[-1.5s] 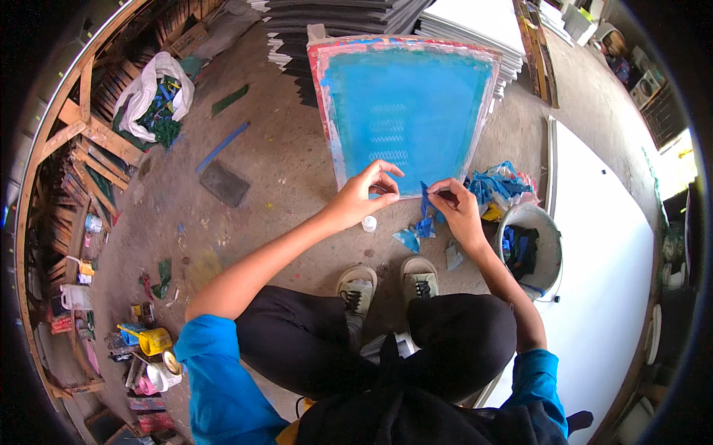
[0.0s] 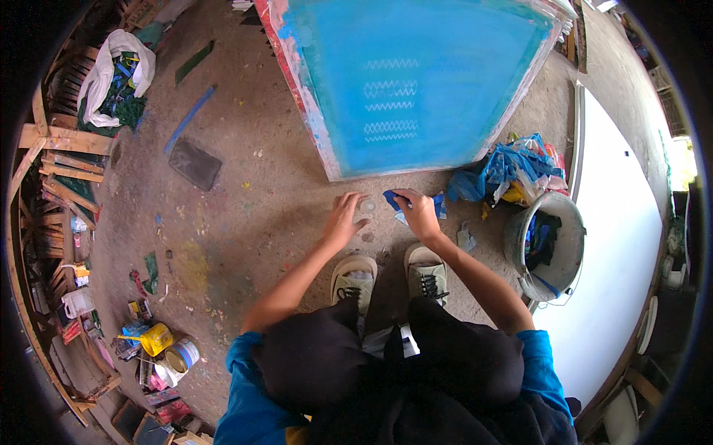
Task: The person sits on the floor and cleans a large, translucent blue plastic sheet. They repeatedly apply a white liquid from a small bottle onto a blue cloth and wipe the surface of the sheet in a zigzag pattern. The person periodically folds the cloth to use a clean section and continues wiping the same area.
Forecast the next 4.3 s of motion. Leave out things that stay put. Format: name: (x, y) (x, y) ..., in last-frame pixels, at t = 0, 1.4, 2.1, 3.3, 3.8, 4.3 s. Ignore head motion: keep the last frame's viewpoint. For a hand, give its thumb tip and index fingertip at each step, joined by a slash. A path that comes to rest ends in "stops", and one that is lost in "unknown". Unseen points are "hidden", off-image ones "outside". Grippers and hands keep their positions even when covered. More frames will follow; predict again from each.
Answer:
bright blue cloth: (392, 199) (401, 193) (408, 156) (379, 152) (386, 153) (409, 152)
left hand: (366, 221)/(366, 197) (378, 214)/(373, 198) (344, 204)/(335, 187) (334, 146)/(311, 130) stops
right hand: (397, 197)/(394, 189) (404, 194)/(403, 192) (402, 154)/(406, 148) (368, 162)/(365, 154) (379, 162)/(375, 159) (401, 157)/(400, 154)

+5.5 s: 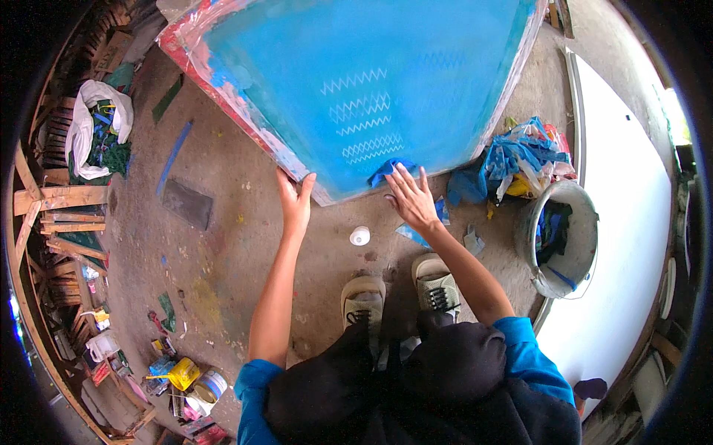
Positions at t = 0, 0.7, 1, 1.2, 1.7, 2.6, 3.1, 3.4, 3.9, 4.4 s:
bright blue cloth: (390, 170) (398, 171) (399, 169) (402, 165) (390, 167) (376, 178) (396, 167) (353, 182) (405, 197) (405, 197)
dark blue cloth scrap: (441, 209) (441, 209) (441, 209) (441, 209) (441, 209) (441, 209) (441, 209) (441, 209) (435, 209) (434, 195)
left hand: (312, 171)/(290, 155) (312, 173)/(289, 156) (313, 171)/(289, 155) (312, 172)/(291, 157) (316, 170)/(293, 155) (334, 175)/(293, 165) (339, 174)/(296, 160) (337, 177)/(296, 163) (376, 196)/(353, 180) (401, 208)/(402, 189)
right hand: (389, 197)/(386, 172) (393, 187)/(395, 161) (390, 190)/(393, 162) (396, 189)/(397, 160) (386, 185)/(390, 157) (387, 197)/(376, 173) (386, 189)/(386, 162) (364, 206)/(345, 184) (448, 205)/(442, 192) (442, 197)/(438, 188)

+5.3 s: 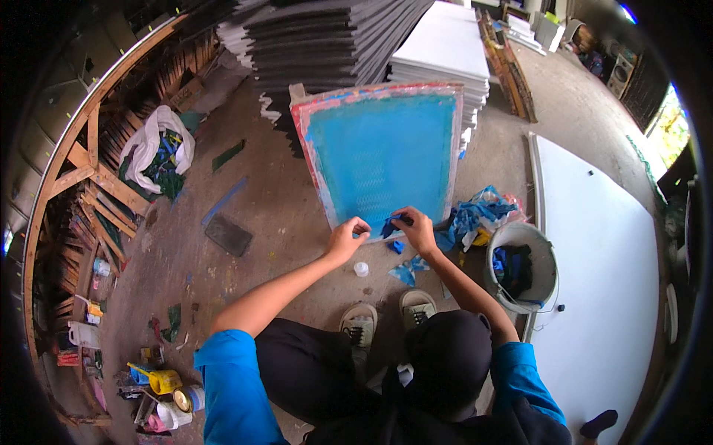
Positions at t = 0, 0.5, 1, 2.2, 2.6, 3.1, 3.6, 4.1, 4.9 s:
dark blue cloth scrap: (391, 226) (394, 223) (367, 224) (372, 223) (376, 226) (383, 227) (384, 225) (397, 220) (387, 223)
left hand: (367, 234)/(365, 230) (332, 218)/(308, 206) (339, 207)/(323, 197) stops
right hand: (394, 221)/(396, 214) (393, 224)/(395, 219) (368, 230)/(366, 225) (374, 226)/(373, 222) (377, 232)/(376, 229) (385, 232)/(383, 227) (386, 229)/(384, 224) (394, 219)/(395, 216) (389, 224)/(387, 219)

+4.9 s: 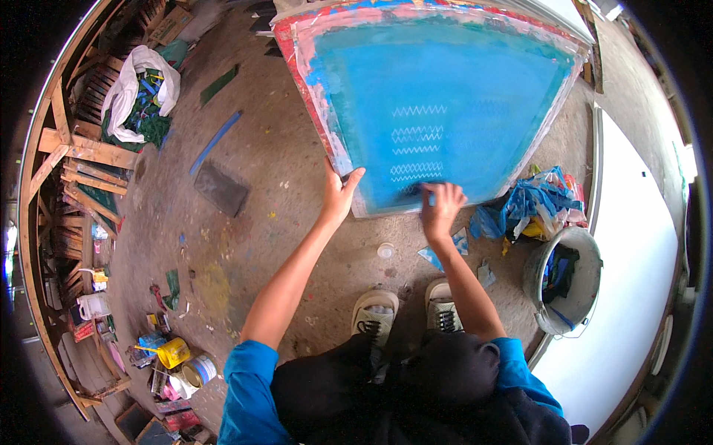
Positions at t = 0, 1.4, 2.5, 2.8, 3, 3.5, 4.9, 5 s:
small white plastic bottle: (385, 251) (385, 251) (385, 251) (385, 251) (385, 251) (385, 251) (401, 255) (401, 254)
dark blue cloth scrap: (426, 191) (440, 193) (406, 192) (465, 210) (486, 224) (519, 223) (421, 234) (422, 234)
left hand: (364, 169)/(341, 148) (376, 175)/(343, 148) (375, 176)/(341, 148) (376, 177)/(345, 149) (371, 176)/(329, 151) (370, 227)/(351, 196) (413, 255)/(402, 242) (414, 254)/(401, 242)
right hand: (427, 191)/(426, 186) (434, 188)/(436, 185) (404, 198)/(400, 192) (462, 216)/(467, 206) (483, 231)/(487, 224) (525, 221)/(520, 216) (420, 232)/(420, 227) (421, 233)/(419, 228)

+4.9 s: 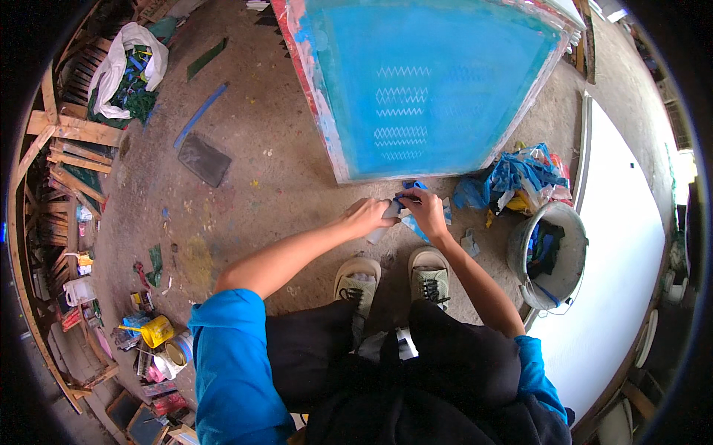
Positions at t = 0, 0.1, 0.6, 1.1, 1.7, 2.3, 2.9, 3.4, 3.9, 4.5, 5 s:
small white plastic bottle: (383, 222) (384, 221) (374, 204) (380, 206) (385, 204) (376, 215) (380, 220) (377, 216) (374, 225) (379, 215) (364, 213)
dark blue cloth scrap: (403, 201) (405, 201) (430, 96) (412, 86) (411, 83) (421, 84) (404, 88) (417, 92) (390, 100) (473, 208) (469, 204)
left hand: (395, 223)/(384, 210) (396, 222)/(384, 211) (382, 215)/(376, 197) (387, 218)/(383, 199) (390, 218)/(388, 198) (382, 226)/(383, 207) (385, 234)/(383, 215) (382, 230)/(379, 212) (377, 236)/(376, 217) (385, 225)/(384, 209) (373, 220)/(374, 201)
right hand: (403, 199)/(403, 194) (403, 201)/(402, 195) (435, 100)/(434, 94) (419, 95)/(418, 86) (418, 98)/(413, 89) (425, 98)/(423, 83) (408, 97)/(407, 96) (418, 100)/(416, 97) (391, 112)/(384, 110) (470, 208)/(473, 203) (464, 201)/(462, 194)

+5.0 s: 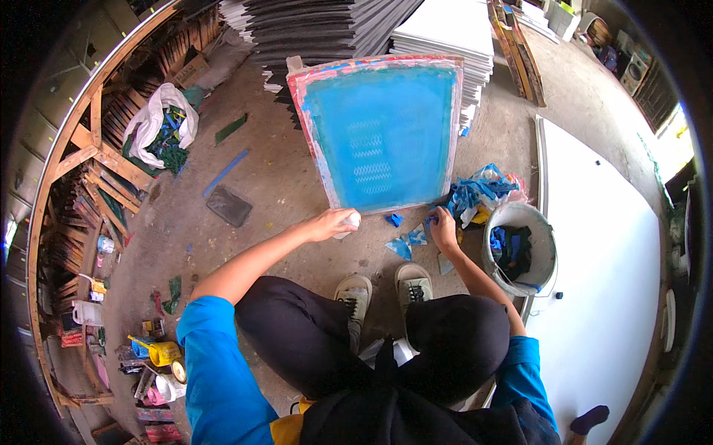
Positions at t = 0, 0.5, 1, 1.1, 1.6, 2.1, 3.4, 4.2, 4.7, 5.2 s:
small white plastic bottle: (350, 222) (371, 231) (367, 233) (371, 222) (339, 192) (365, 213) (330, 177) (363, 203) (363, 190) (372, 185)
bright blue cloth: (393, 219) (393, 219) (393, 219) (393, 219) (393, 219) (391, 224) (367, 174) (383, 182) (380, 193) (387, 188)
dark blue cloth scrap: (433, 216) (416, 249) stops
left hand: (358, 230)/(359, 219) (378, 235)/(376, 229) (374, 236)/(371, 228) (377, 226)/(376, 220) (346, 182)/(348, 179) (371, 218)/(370, 213) (360, 174)/(349, 161) (374, 195)/(368, 176) (370, 201)/(361, 184) (381, 198)/(373, 179)
right hand: (434, 220)/(431, 215) (417, 229)/(418, 222) (398, 224)/(398, 219) (401, 222)/(400, 218) (403, 185)/(400, 182) (392, 232)/(394, 222) (368, 171)/(365, 146) (385, 169)/(386, 161) (382, 186)/(380, 182) (392, 181)/(392, 178)

